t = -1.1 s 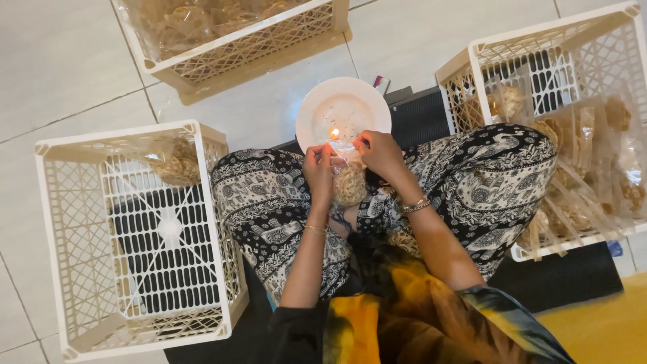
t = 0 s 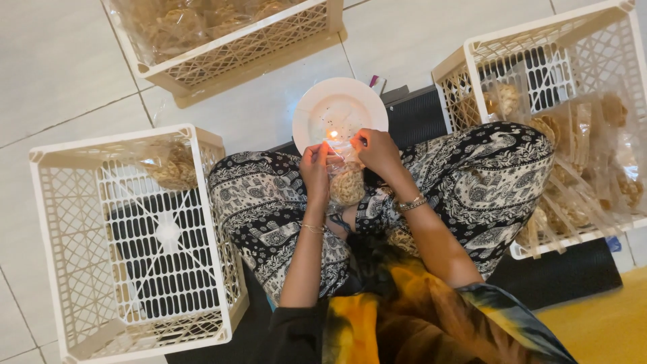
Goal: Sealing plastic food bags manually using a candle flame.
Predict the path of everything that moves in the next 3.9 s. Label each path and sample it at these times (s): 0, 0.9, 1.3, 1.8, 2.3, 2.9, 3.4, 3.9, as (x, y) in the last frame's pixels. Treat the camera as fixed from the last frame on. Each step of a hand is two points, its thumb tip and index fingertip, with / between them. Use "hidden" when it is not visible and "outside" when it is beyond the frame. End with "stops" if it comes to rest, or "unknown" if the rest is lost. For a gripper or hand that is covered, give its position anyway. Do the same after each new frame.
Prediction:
left hand: (323, 143)/(325, 146) (328, 143)/(331, 147) (332, 142)/(335, 146) (338, 144)/(340, 147) (340, 149)/(341, 150) (342, 154)/(343, 155) (345, 157)/(346, 158) (342, 157)/(343, 160)
right hand: (358, 143)/(354, 147) (363, 145)/(359, 149) (367, 146)/(362, 152) (351, 147)/(351, 149) (349, 149)/(351, 149) (348, 157)/(350, 152) (349, 157)/(348, 150) (346, 160)/(341, 145)

